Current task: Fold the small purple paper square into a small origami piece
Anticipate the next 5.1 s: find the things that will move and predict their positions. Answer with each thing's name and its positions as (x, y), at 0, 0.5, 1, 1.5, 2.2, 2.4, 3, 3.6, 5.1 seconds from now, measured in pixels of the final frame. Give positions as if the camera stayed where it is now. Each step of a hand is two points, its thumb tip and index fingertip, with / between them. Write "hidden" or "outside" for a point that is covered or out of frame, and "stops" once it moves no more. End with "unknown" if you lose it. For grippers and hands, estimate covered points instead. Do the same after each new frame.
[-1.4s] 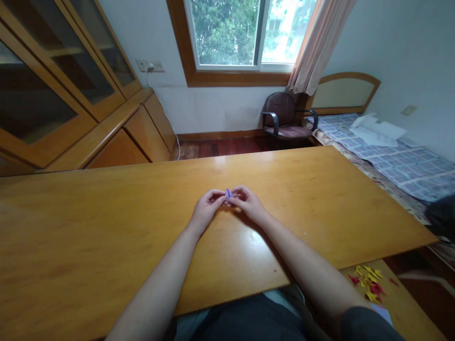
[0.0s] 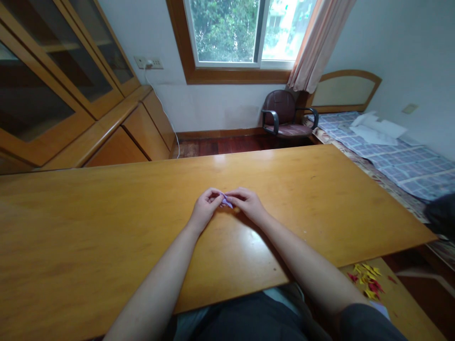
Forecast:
right hand: (228, 199)/(224, 198) (228, 199)/(224, 198) (228, 200)/(225, 198) (229, 200)/(226, 198) (230, 199)/(229, 191) (231, 197)/(230, 190) (232, 196)/(230, 191) (232, 195)/(231, 190) (232, 196)/(228, 193)

